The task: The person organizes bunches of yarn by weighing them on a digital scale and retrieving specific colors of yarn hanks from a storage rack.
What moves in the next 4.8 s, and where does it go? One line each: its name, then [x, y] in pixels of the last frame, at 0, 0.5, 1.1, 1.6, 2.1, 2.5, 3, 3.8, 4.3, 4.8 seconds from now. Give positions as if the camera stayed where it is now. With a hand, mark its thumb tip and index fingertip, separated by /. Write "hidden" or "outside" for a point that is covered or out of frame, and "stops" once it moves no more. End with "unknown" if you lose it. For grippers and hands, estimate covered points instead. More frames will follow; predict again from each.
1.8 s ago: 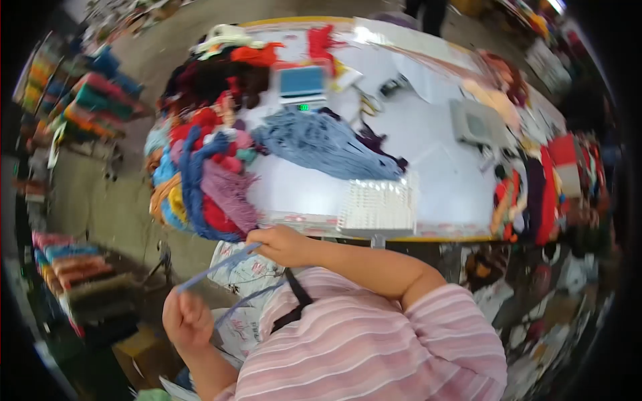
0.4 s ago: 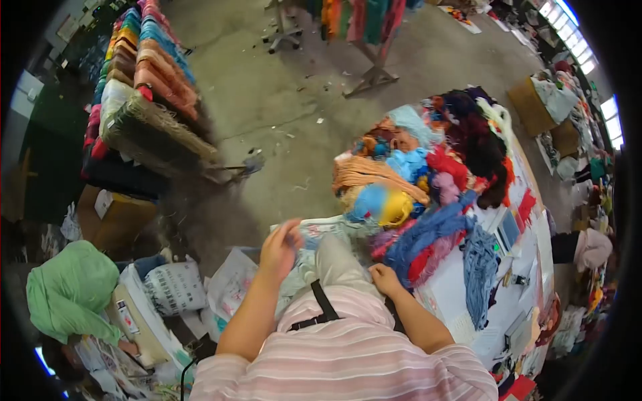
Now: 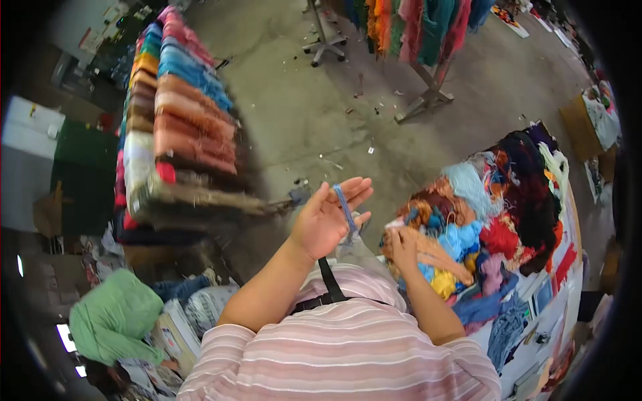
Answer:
thin bunch of blue yarn strands: [344, 207] [422, 70] [507, 59] [510, 19] outside outside hidden hidden hidden hidden
left hand: [325, 183]/[361, 179] [415, 48]/[425, 56] [471, 32]/[475, 38] [494, 23]/[495, 26] outside outside unknown
right hand: [392, 232]/[389, 233] [424, 83]/[422, 91] [547, 87]/[548, 95] [514, 10]/[519, 14] outside outside unknown

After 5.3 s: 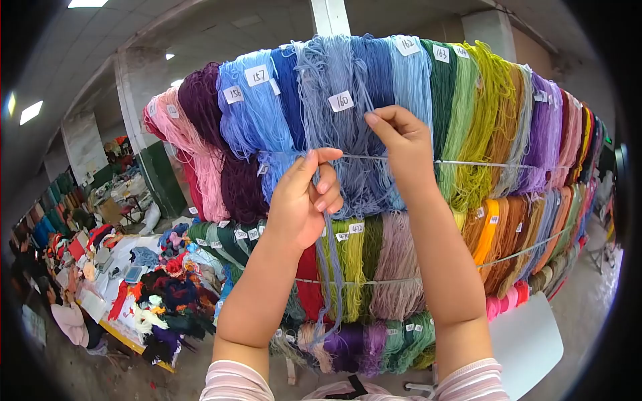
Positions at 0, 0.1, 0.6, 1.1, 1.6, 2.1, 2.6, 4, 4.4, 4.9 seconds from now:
thin bunch of blue yarn strands: [327, 223] [328, 225] [337, 239] [336, 249] [322, 246] [323, 243] [306, 259] [175, 326] [162, 356] [286, 278]
left hand: [310, 153]/[338, 153] [312, 153]/[339, 152] [326, 146]/[345, 147] [373, 156]/[381, 159] [336, 156]/[334, 176] [341, 157]/[333, 172] [293, 193]/[309, 184] [109, 297]/[109, 301] [103, 311]/[106, 319] [288, 274]/[325, 278]
right hand: [370, 119]/[370, 121] [377, 125]/[377, 125] [379, 212]/[381, 211] [405, 169]/[402, 165] [442, 155]/[429, 160] [430, 280]/[429, 286] outside [376, 186]/[387, 172] [381, 139]/[379, 139] [330, 342]/[330, 341]

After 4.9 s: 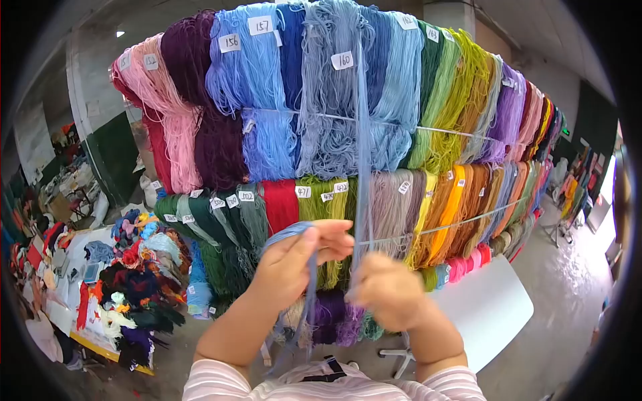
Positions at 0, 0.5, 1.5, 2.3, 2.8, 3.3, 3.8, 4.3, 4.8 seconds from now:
thin bunch of blue yarn strands: [301, 236] [300, 345] hidden outside [305, 395] [287, 379] [317, 387] hidden hidden
left hand: [307, 229]/[342, 230] [315, 361]/[321, 367] [273, 359]/[277, 368] outside outside [291, 377]/[301, 380] [302, 398]/outside unknown
right hand: [357, 297]/[358, 296] [345, 125]/[379, 97] [428, 137]/[418, 147] [405, 206]/[406, 192] [367, 102]/[363, 101] [364, 341]/[359, 344] [339, 390]/[342, 382] unknown

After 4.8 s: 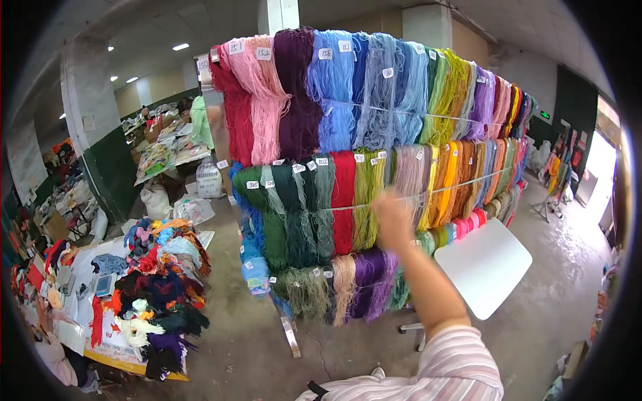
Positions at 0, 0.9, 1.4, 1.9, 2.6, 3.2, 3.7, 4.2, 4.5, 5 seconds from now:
thin bunch of blue yarn strands: hidden [160, 288] [152, 225] [184, 176] [191, 139] [171, 139] [132, 159] [95, 170] [75, 185] [67, 223]
left hand: [256, 400]/[262, 400] [138, 278]/[147, 273] [144, 220]/[147, 218] [169, 169]/[172, 165] [169, 166]/[170, 165] [159, 197]/[160, 197] [185, 207]/[186, 206] [137, 218]/[138, 219] [132, 220]/[133, 222] [136, 217]/[137, 218]
right hand: [379, 209]/[374, 209] [147, 276]/[153, 282] [150, 221]/[152, 224] [189, 172]/[189, 172] [195, 124]/[194, 125] [165, 134]/[164, 136] [131, 156]/[134, 155] [87, 163]/[89, 164] [66, 179]/[64, 181] [55, 209]/[55, 211]

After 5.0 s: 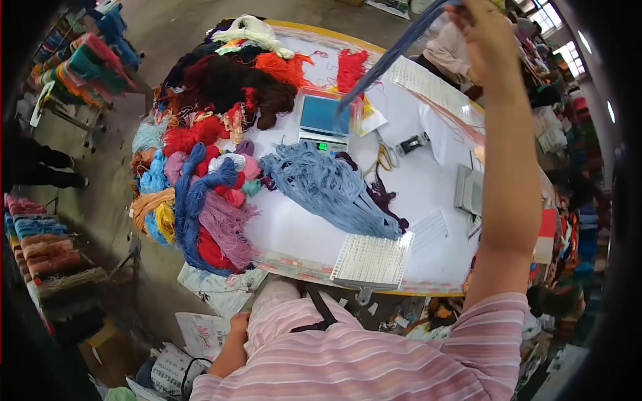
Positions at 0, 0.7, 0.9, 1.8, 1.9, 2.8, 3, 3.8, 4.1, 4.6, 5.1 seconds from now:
thin bunch of blue yarn strands: [396, 50] [332, 115] [332, 115] [482, 195] [498, 218] [430, 250] [430, 250] [426, 247] [427, 248] [427, 249] [381, 239]
left hand: [249, 316]/[250, 315] [251, 272]/[256, 274] [253, 262]/[257, 262] [306, 238]/[310, 238] [340, 241]/[343, 241] [404, 240]/[402, 242] [405, 240]/[403, 243] [393, 228]/[396, 227] [403, 233]/[403, 226] [410, 247]/[416, 228] [360, 229]/[363, 231]
right hand: outside [366, 140]/[365, 148] [362, 137]/[363, 143] [547, 233]/[542, 235] [546, 253]/[539, 253] [407, 241]/[408, 241] [410, 243]/[411, 242] [411, 246]/[413, 242] [413, 246]/[415, 235] [410, 245]/[411, 238] [411, 243]/[412, 240]

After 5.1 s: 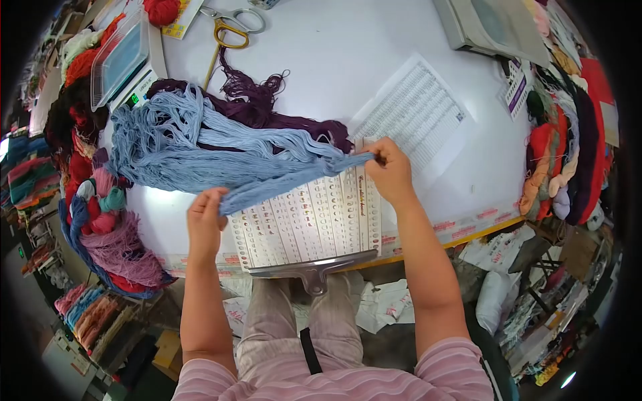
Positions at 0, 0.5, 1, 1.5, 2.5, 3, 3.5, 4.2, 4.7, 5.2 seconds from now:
thin bunch of blue yarn strands: [291, 180] [300, 181] [296, 182] [271, 185] [211, 166] hidden hidden hidden hidden hidden
large bundle of light blue yarn: [201, 145] [201, 145] [201, 145] [201, 145] [201, 145] [201, 145] [201, 145] [201, 145] [201, 145] [210, 129]
left hand: [214, 193]/[224, 192] [227, 199]/[234, 198] [217, 199]/[225, 199] [191, 200]/[201, 199] [74, 151]/[71, 130] [217, 232]/[214, 229] [212, 215]/[206, 205] [229, 246]/[229, 237] [218, 238]/[223, 232] [174, 165]/[177, 157]
right hand: [368, 162]/[368, 157] [376, 151]/[373, 148] [375, 153]/[373, 150] [367, 163]/[362, 160] [350, 182]/[360, 166] [344, 255]/[348, 242] [330, 292]/[335, 282] unknown

